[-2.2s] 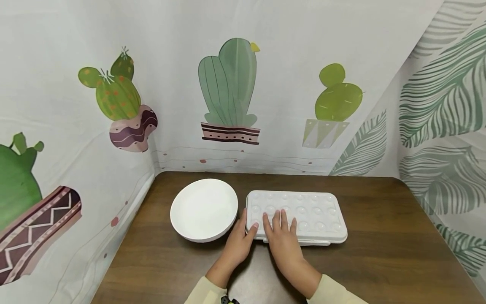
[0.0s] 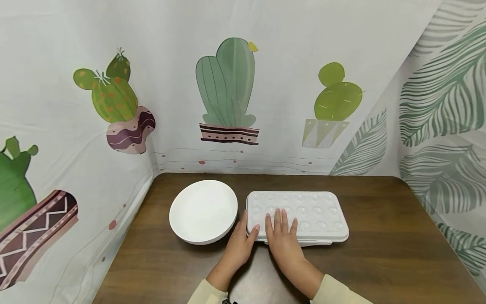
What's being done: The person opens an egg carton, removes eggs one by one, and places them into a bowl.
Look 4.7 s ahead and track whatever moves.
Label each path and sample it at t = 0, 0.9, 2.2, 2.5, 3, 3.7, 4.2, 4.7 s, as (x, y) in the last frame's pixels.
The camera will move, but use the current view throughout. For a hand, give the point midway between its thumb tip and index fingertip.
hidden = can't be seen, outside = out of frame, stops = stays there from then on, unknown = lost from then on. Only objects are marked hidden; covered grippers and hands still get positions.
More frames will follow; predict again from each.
right hand: (265, 224) (265, 225) (276, 231) (282, 231) (290, 229) (298, 228) stops

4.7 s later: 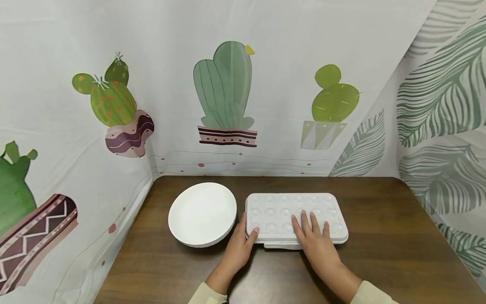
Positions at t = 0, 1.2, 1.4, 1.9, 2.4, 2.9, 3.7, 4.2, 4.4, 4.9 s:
right hand: (296, 227) (296, 228) (297, 229) (297, 230) (297, 230) (297, 230) (299, 229) (308, 224) (313, 224) (323, 223)

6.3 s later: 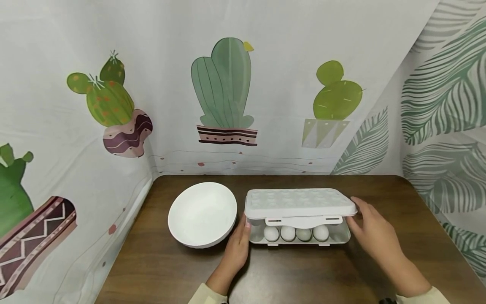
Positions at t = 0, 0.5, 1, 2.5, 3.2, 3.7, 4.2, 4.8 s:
white plastic egg carton with hinged lid: (299, 211) (299, 208) (299, 205) (298, 199) (298, 197) stops
right hand: (343, 207) (349, 200) (349, 193) (342, 186) (339, 184) (337, 182) (334, 184) (333, 187)

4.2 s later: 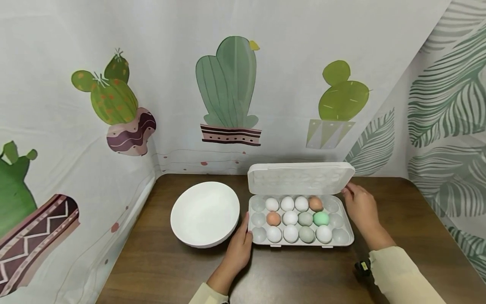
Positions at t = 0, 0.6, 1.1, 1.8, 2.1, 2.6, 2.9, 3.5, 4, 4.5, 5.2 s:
right hand: (338, 186) (337, 188) (337, 185) (338, 184) (337, 183) (337, 184) (337, 186) (337, 187) (331, 189) (322, 195) (310, 208)

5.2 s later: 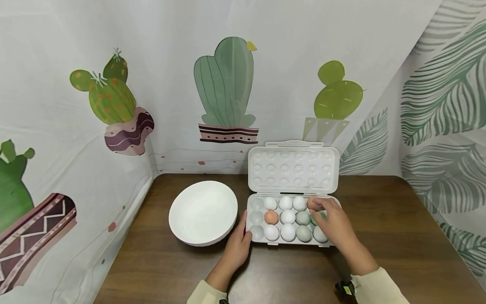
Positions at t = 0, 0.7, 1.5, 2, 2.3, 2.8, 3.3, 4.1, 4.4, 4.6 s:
gray-green egg: (303, 218) (303, 218) (302, 218) (302, 218) (303, 217) (303, 217) (306, 215) (302, 210) (296, 209) (290, 208)
right hand: (306, 205) (299, 212) (297, 213) (298, 213) (298, 213) (299, 212) (302, 210) (299, 205) (293, 206) (287, 206)

